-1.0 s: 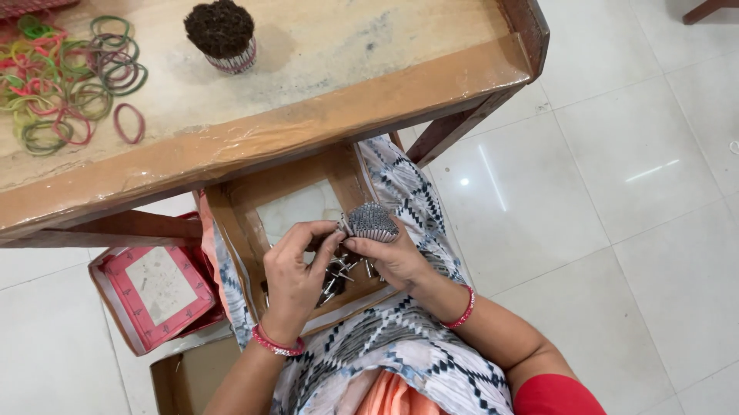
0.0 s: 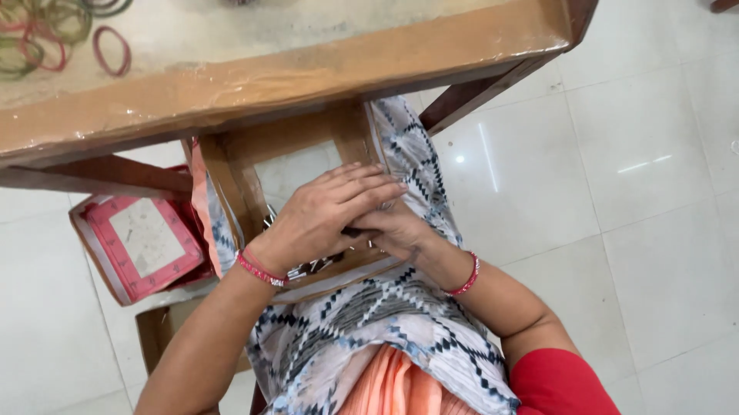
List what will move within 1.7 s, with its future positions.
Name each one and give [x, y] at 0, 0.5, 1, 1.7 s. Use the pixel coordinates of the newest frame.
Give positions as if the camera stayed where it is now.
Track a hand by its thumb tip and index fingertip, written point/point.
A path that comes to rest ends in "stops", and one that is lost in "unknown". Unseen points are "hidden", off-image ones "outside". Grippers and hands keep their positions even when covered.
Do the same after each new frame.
bundle of small metal-stemmed brushes: [387, 183] [390, 180] [365, 212] [362, 202]
small metal-stemmed brush: hidden hidden [287, 214] [311, 228]
left hand: [366, 239]/[396, 187] [317, 250]/[319, 229] [300, 223]/[298, 200] [306, 230]/[311, 220]
right hand: [356, 221]/[346, 194] [372, 201]/[370, 184] [352, 226]/[347, 213] [346, 216]/[340, 203]

